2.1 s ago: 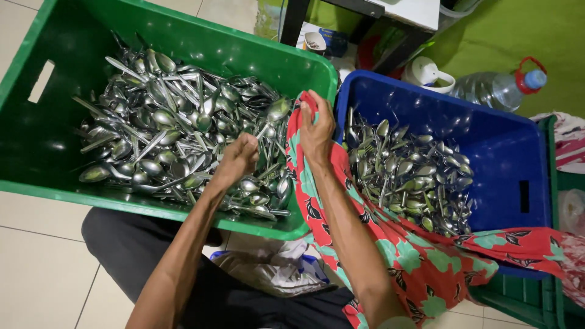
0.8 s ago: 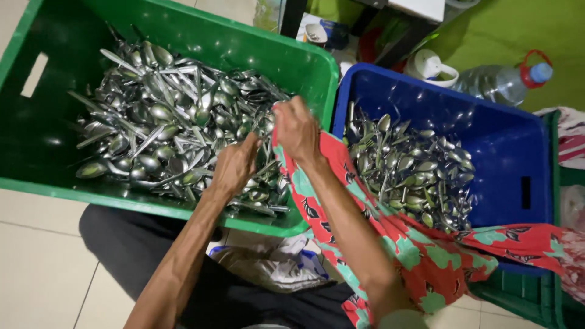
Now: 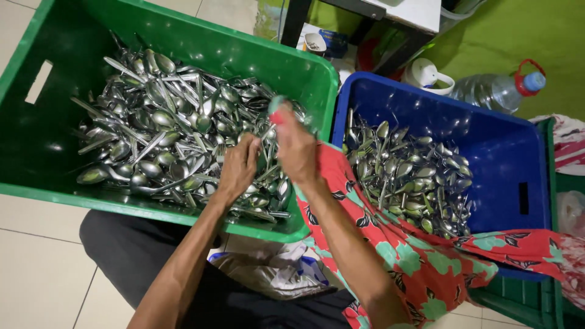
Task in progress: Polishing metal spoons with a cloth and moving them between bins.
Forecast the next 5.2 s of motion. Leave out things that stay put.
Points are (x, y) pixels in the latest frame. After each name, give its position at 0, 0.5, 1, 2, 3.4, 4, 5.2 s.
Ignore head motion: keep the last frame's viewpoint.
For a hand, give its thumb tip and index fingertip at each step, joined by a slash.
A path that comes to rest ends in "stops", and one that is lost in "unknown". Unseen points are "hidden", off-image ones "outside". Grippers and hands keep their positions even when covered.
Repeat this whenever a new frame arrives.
red floral cloth: (405, 249) (402, 246) (398, 242) (397, 243) (394, 243) (394, 244) (400, 245)
metal spoon: (265, 134) (268, 133) (265, 121) (257, 117) (266, 118) (281, 110) (272, 112)
left hand: (258, 140)/(260, 152) (264, 151)/(262, 154) (262, 137)/(261, 145) (245, 149)/(247, 161) (256, 148)/(259, 158) (268, 149)/(268, 153) (263, 124)/(278, 125)
right hand: (283, 122)/(278, 105) (292, 115)/(297, 106) (272, 119)/(281, 119) (247, 142)/(237, 134) (279, 125)/(274, 122) (273, 119)/(273, 115) (265, 128)/(264, 122)

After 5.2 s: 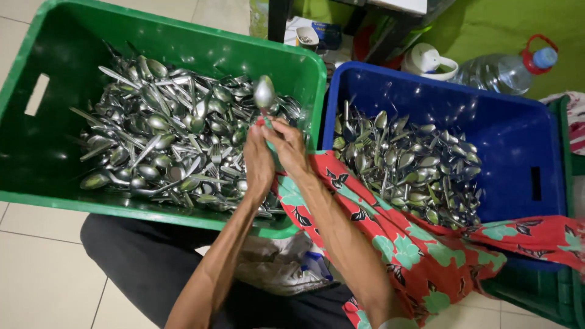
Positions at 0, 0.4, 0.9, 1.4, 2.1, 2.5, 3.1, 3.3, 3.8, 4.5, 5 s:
metal spoon: (264, 111) (272, 106) (255, 121) (216, 163) (243, 138) (240, 158) (244, 141) (243, 153) (241, 159) (235, 150) (225, 152)
left hand: (254, 125)/(271, 125) (273, 141)/(277, 150) (244, 162)/(239, 159) (188, 154)/(196, 146) (226, 157)/(234, 165) (232, 161)/(239, 167) (241, 162)/(234, 155) (239, 167)/(238, 162) (241, 161)/(240, 166) (227, 150)/(225, 152) (226, 141)/(231, 144)
right hand: (258, 128)/(258, 122) (266, 118)/(275, 117) (253, 129)/(254, 131) (239, 163)/(244, 175) (237, 148)/(235, 144) (248, 137)/(247, 137) (240, 148)/(241, 147) (251, 141)/(253, 144) (249, 143)/(248, 145) (269, 138)/(264, 133) (235, 171)/(231, 162)

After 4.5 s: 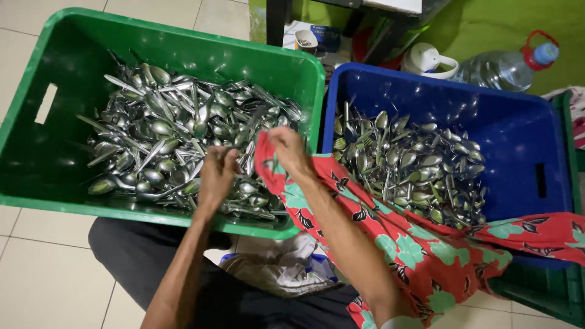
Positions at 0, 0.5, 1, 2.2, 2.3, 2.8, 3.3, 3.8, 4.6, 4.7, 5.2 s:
metal spoon: (239, 151) (231, 153) (243, 143) (343, 111) (369, 132) hidden hidden hidden hidden hidden hidden
metal spoon: hidden hidden hidden hidden hidden hidden (273, 102) (240, 130) (252, 138) stops
left hand: (232, 152)/(231, 153) (231, 142)/(236, 146) (236, 156)/(249, 153) (295, 106)/(298, 79) (285, 94)/(285, 76) (283, 129)/(280, 128) (273, 109)/(272, 105) (228, 137)/(223, 133) (250, 155)/(255, 163) (250, 156)/(256, 165) (252, 159)/(257, 170)
right hand: (273, 138)/(268, 135) (240, 172)/(236, 163) (248, 150)/(245, 147) (266, 174)/(266, 175) (267, 176)/(267, 175) (261, 177)/(265, 182) (259, 177)/(261, 179) (258, 164)/(259, 160) (280, 121)/(288, 117) (278, 124)/(283, 117) (263, 143)/(262, 138)

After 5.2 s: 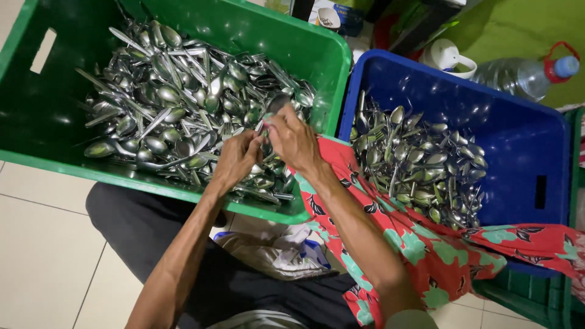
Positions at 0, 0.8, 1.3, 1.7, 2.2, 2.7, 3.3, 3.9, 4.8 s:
metal spoon: (265, 121) (268, 134) (271, 131) (271, 129) (272, 128) (268, 125) (267, 121) (267, 118) (274, 122)
left hand: (259, 142)/(263, 153) (262, 147)/(262, 155) (259, 142)/(263, 153) (259, 141)/(264, 150) (260, 141)/(267, 154) (253, 138)/(262, 152) (254, 138)/(261, 148) (250, 134)/(259, 142) (264, 140)/(268, 148)
right hand: (272, 126)/(271, 120) (276, 121)/(279, 119) (287, 115)/(291, 113) (292, 109)/(294, 107) (292, 110)/(298, 103) (281, 121)/(278, 116) (275, 127)/(273, 120) (308, 102)/(312, 98) (293, 103)/(291, 104)

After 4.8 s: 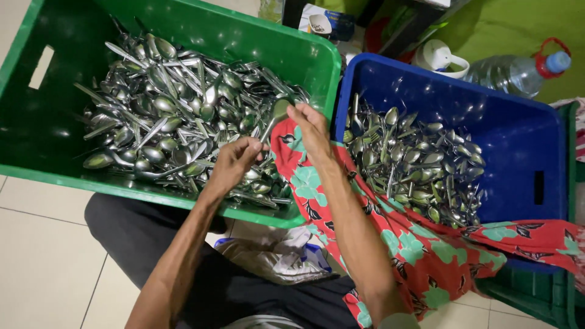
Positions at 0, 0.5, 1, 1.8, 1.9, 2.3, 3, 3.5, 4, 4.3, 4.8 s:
red floral cloth: (400, 234) (406, 240) (402, 235) (403, 231) (401, 234) (402, 236) (406, 235) (413, 235) (405, 235) stops
metal spoon: (271, 126) (266, 126) (268, 147) (262, 138) (263, 141) (262, 133) (232, 100) (262, 133) (257, 131) (257, 127) (257, 136)
left hand: (261, 144)/(265, 152) (252, 141)/(258, 153) (260, 151)/(262, 158) (247, 154)/(252, 164) (247, 156)/(251, 167) (229, 127)/(238, 127) (236, 101)/(245, 92) (261, 137)/(265, 167) (255, 142)/(261, 150) (251, 137)/(256, 140) (251, 138)/(256, 142)
right hand: (289, 107)/(287, 108) (262, 135)/(257, 133) (282, 122)/(279, 118) (302, 106)/(302, 100) (307, 106)/(304, 99) (292, 117)/(291, 113) (279, 120)/(280, 112) (274, 127)/(268, 122) (294, 111)/(296, 106) (280, 118)/(276, 106) (266, 128)/(267, 125)

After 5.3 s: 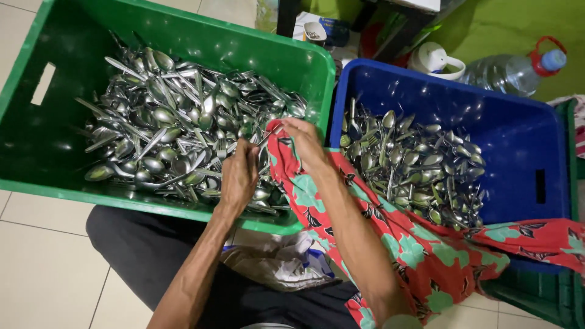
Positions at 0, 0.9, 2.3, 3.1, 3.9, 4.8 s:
red floral cloth: (400, 236) (400, 239) (403, 241) (407, 242) (406, 243) (412, 245)
metal spoon: (263, 140) (250, 141) (271, 140) (253, 132) (250, 125) (250, 138)
left hand: (255, 150)/(257, 152) (260, 152)/(259, 160) (273, 159)/(268, 154) (246, 124)/(262, 113) (247, 122)/(251, 108) (242, 129)/(257, 139)
right hand: (287, 125)/(280, 120) (293, 122)/(293, 115) (269, 143)/(275, 138) (260, 143)/(264, 145) (257, 144)/(253, 137) (263, 142)/(264, 136)

